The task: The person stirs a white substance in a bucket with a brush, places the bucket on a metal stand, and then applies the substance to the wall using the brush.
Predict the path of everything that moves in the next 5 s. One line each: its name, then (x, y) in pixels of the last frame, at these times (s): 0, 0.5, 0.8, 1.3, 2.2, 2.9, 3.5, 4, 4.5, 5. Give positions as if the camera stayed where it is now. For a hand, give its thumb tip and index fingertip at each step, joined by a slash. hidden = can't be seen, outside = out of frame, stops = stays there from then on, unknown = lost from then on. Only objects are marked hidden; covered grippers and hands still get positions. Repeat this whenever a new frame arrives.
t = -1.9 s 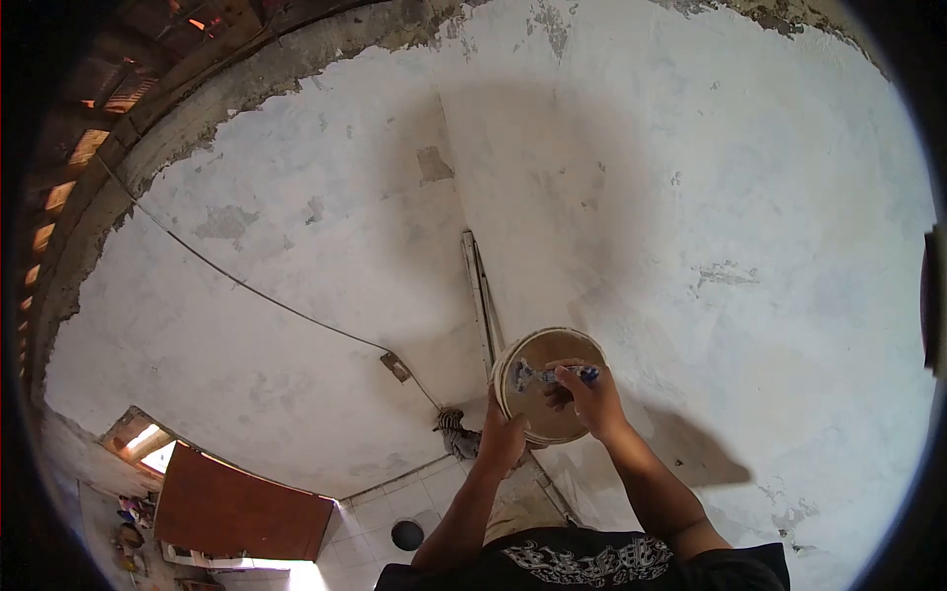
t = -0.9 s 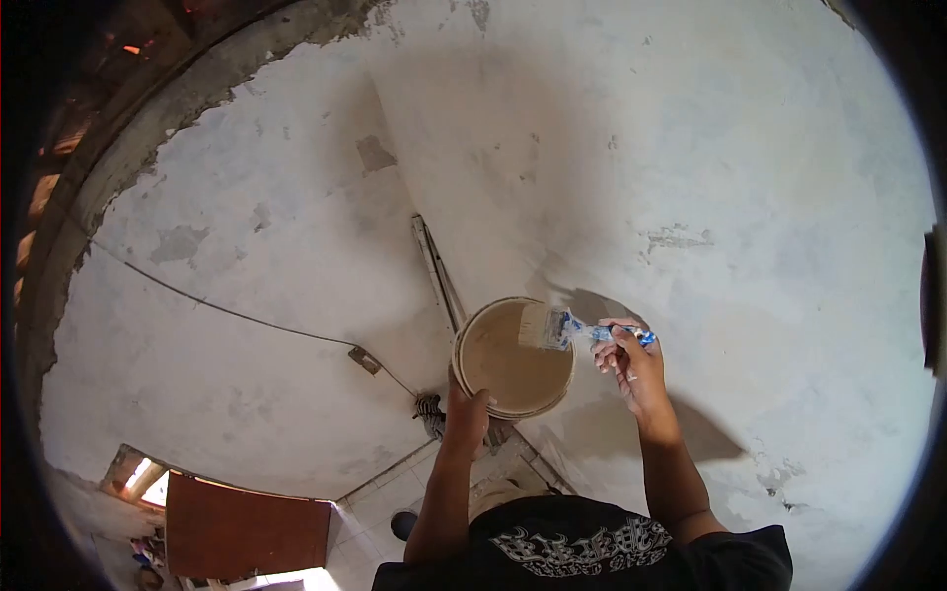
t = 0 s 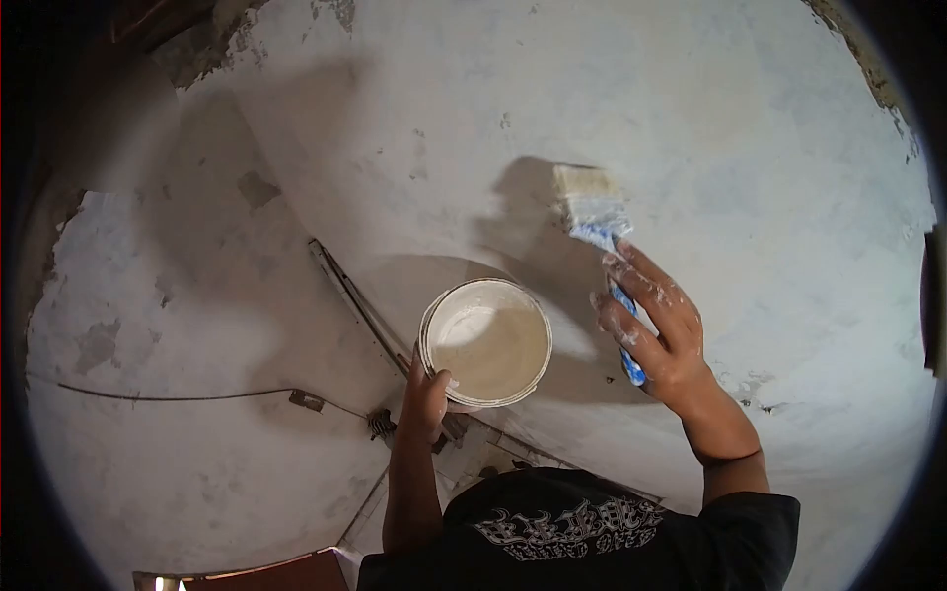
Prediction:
white plastic paint bucket: (485, 343) (463, 343) (453, 340) (444, 345) (449, 352) (435, 356) (409, 371) (427, 373) (452, 374) (454, 375)
blue-handled paintbrush: (607, 254) (545, 285) (646, 188) (533, 272) (668, 208) (522, 267) (485, 273) (507, 317) (559, 330) (541, 353)
left hand: (448, 376)/(437, 338) (430, 374)/(419, 344) (422, 370)/(411, 340) (414, 377)/(408, 347) (418, 381)/(409, 352) (408, 385)/(400, 359) (387, 402)/(375, 370) (400, 402)/(386, 372) (424, 398)/(417, 370) (429, 398)/(424, 370)
right hand: (611, 317)/(603, 296) (558, 319)/(544, 294) (639, 239)/(635, 211) (538, 300)/(530, 280) (669, 231)/(671, 211) (530, 314)/(516, 289) (494, 288)/(483, 272) (514, 333)/(507, 317) (567, 352)/(557, 334) (543, 381)/(536, 367)

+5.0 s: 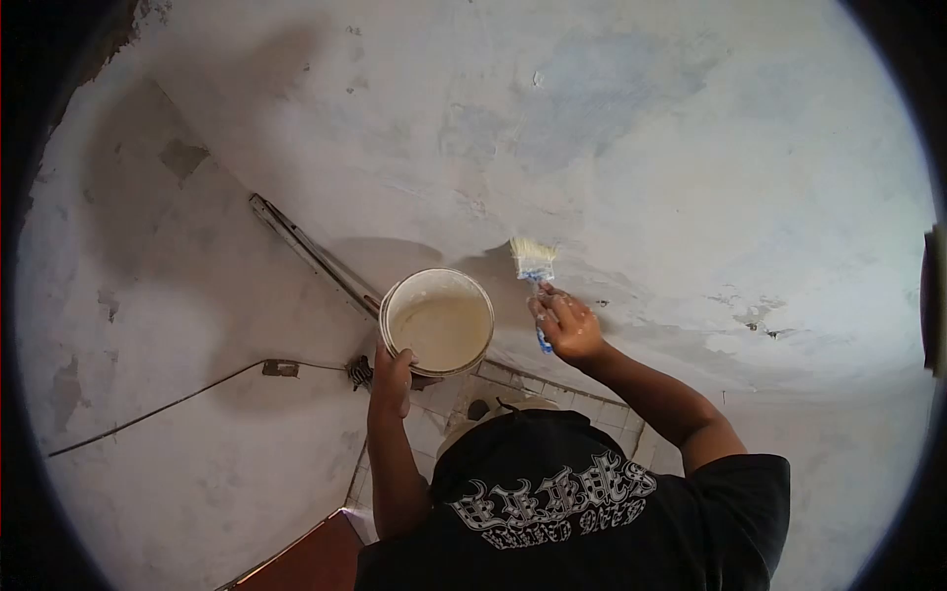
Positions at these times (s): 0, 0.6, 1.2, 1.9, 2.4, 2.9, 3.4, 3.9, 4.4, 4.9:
white plastic paint bucket: (436, 322) (487, 331) (565, 342) (626, 369) (624, 368) (582, 371) stops
blue-handled paintbrush: (537, 285) (547, 319) (564, 351) (657, 378) (664, 393) (640, 359) (635, 357) (644, 357) (636, 376) (670, 344)
left hand: (413, 355)/(401, 322) (454, 357)/(446, 323) (532, 349)/(525, 312) (593, 361)/(607, 325) (599, 360)/(609, 332) (560, 361)/(567, 334) stops
right hand: (543, 317)/(534, 302) (560, 317)/(556, 310) (568, 362)/(562, 351) (689, 390)/(684, 383) (670, 427)/(666, 403) (632, 366)/(624, 368) (632, 365)/(628, 364) (643, 368)/(636, 370) (634, 378)/(628, 381) (669, 359)/(666, 355)

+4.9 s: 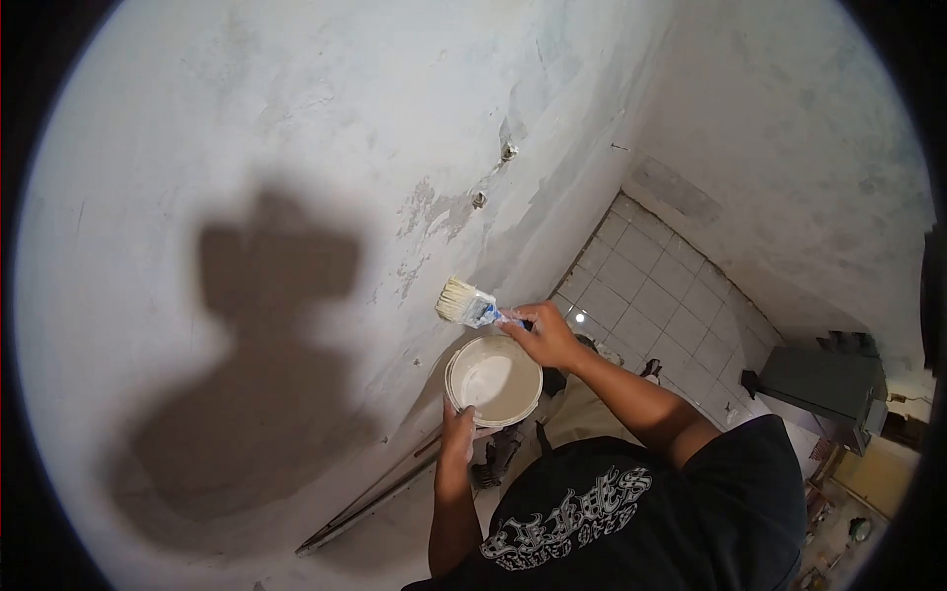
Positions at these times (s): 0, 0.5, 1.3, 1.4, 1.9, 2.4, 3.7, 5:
white plastic paint bucket: (494, 381) (479, 398) (475, 396) (479, 393) (541, 344) (537, 335) (510, 361) (495, 373)
blue-handled paintbrush: (485, 312) (503, 307) (504, 318) (519, 312) (575, 329) (555, 329) (529, 254) (517, 282)
left hand: (473, 411)/(453, 387) (461, 427)/(441, 404) (458, 425)/(438, 403) (461, 420)/(442, 398) (517, 374)/(501, 347) (523, 367)/(502, 344) (489, 393)/(469, 363) (475, 402)/(463, 380)
right hand: (502, 325)/(500, 316) (504, 318)/(508, 322) (507, 328)/(513, 326) (523, 324)/(529, 322) (598, 345)/(593, 333) (571, 345)/(571, 340) (536, 271)/(534, 272) (527, 297)/(532, 295)

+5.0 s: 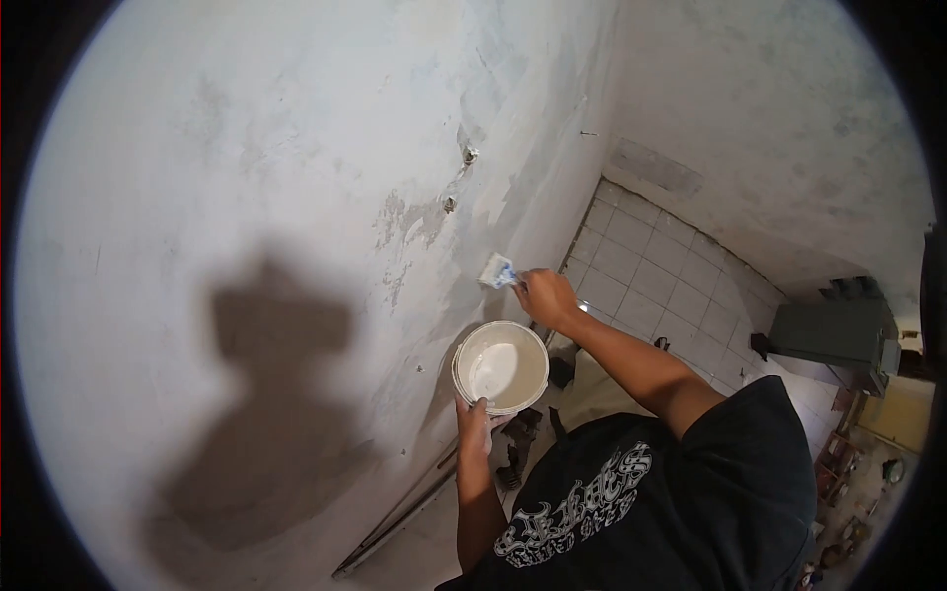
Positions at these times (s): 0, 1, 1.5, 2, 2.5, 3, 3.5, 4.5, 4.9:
white plastic paint bucket: (500, 368) (505, 356) (503, 352) (510, 348) (508, 348) (519, 340) (529, 325) (564, 286) (570, 282)
blue-handled paintbrush: (507, 276) (529, 223) (531, 263) (534, 207) (529, 253) (537, 189) (556, 230) (568, 287) (580, 283)
left hand: (485, 399)/(470, 379) (489, 390)/(468, 368) (492, 389)/(466, 368) (494, 384)/(470, 362) (493, 385)/(470, 363) (501, 376)/(483, 355) (512, 363)/(486, 337) (554, 326)/(523, 294) (555, 320)/(531, 286)
right hand: (518, 289)/(524, 287) (541, 240)/(542, 236) (536, 270)/(545, 271) (547, 220)/(546, 212) (533, 261)/(543, 261) (546, 205)/(546, 199) (567, 242)/(570, 238) (591, 296)/(589, 291) (613, 286)/(607, 279)

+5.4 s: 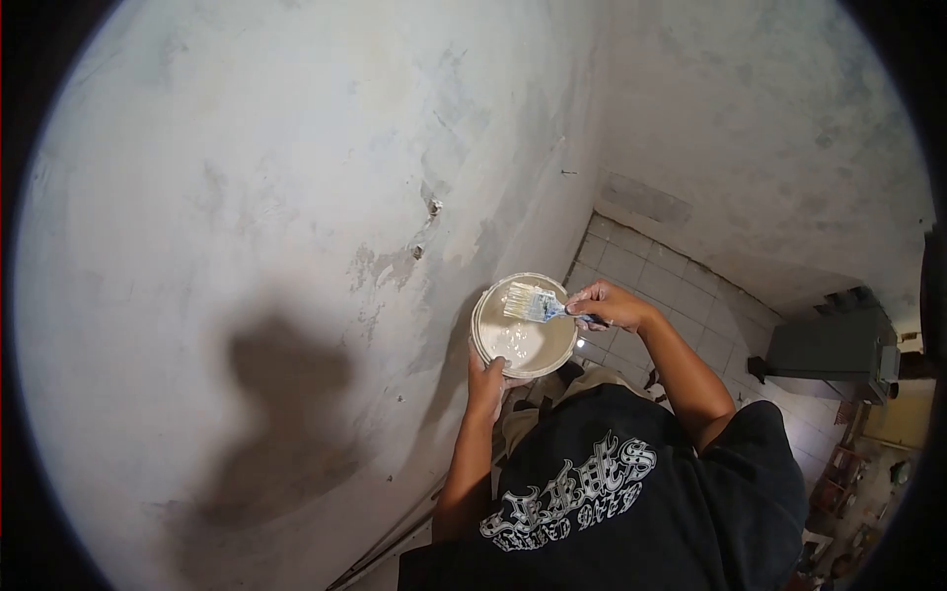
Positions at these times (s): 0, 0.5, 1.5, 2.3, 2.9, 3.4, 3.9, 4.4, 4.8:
white plastic paint bucket: (524, 325) (496, 350) (498, 356) (500, 349) (502, 344) (509, 308) (503, 316) (497, 317) (497, 321)
blue-handled paintbrush: (552, 307) (474, 244) (479, 240) (506, 195) (525, 221) (472, 110) (503, 168) (504, 159) (521, 125)
left hand: (503, 361)/(483, 330) (477, 387)/(456, 358) (481, 395)/(461, 367) unknown
right hand: (571, 310)/(564, 319) (498, 272)/(491, 248) (508, 264)/(508, 252) (525, 220)/(523, 205) (541, 228)/(543, 224) (498, 131)/(500, 122) (524, 172)/(527, 170) (520, 179)/(527, 179) (539, 135)/(542, 131)

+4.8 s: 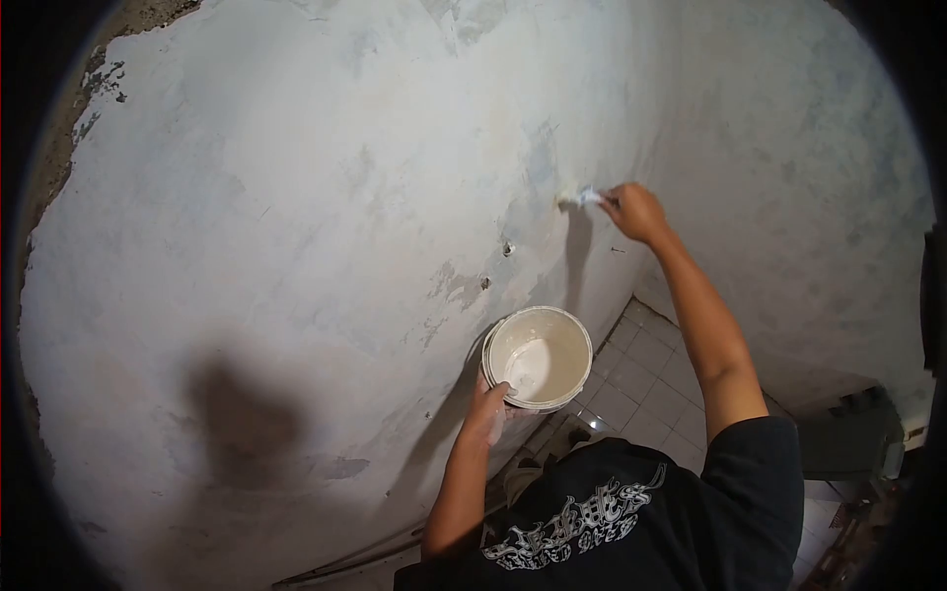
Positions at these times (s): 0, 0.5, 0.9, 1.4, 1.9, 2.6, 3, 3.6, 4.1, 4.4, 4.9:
white plastic paint bucket: (537, 358) (534, 356) (542, 354) (546, 349) (555, 328) (558, 326) (553, 328) (550, 329) (556, 325) (574, 317) (588, 310)
blue-handled paintbrush: (587, 198) (555, 338) (558, 360) (581, 327) (615, 205) (609, 184) (584, 158) (594, 113) (584, 233) (621, 259) (595, 317)
left hand: (508, 385)/(497, 357) (510, 390)/(495, 357) (528, 387)/(504, 352) (521, 382)/(503, 345) (525, 364)/(511, 325) (528, 358)/(517, 324) (524, 361)/(514, 327) (519, 360)/(510, 326) (525, 354)/(515, 319) (542, 351)/(533, 308) (563, 354)/(549, 316)
right hand: (601, 209)/(603, 206) (578, 330)/(576, 319) (573, 355)/(574, 352) (605, 330)/(601, 336) (625, 226)/(618, 219) (627, 193)/(626, 193) (603, 185)/(599, 167) (621, 140)/(615, 141) (606, 244)/(600, 228) (650, 273)/(647, 266) (611, 321)/(612, 319)

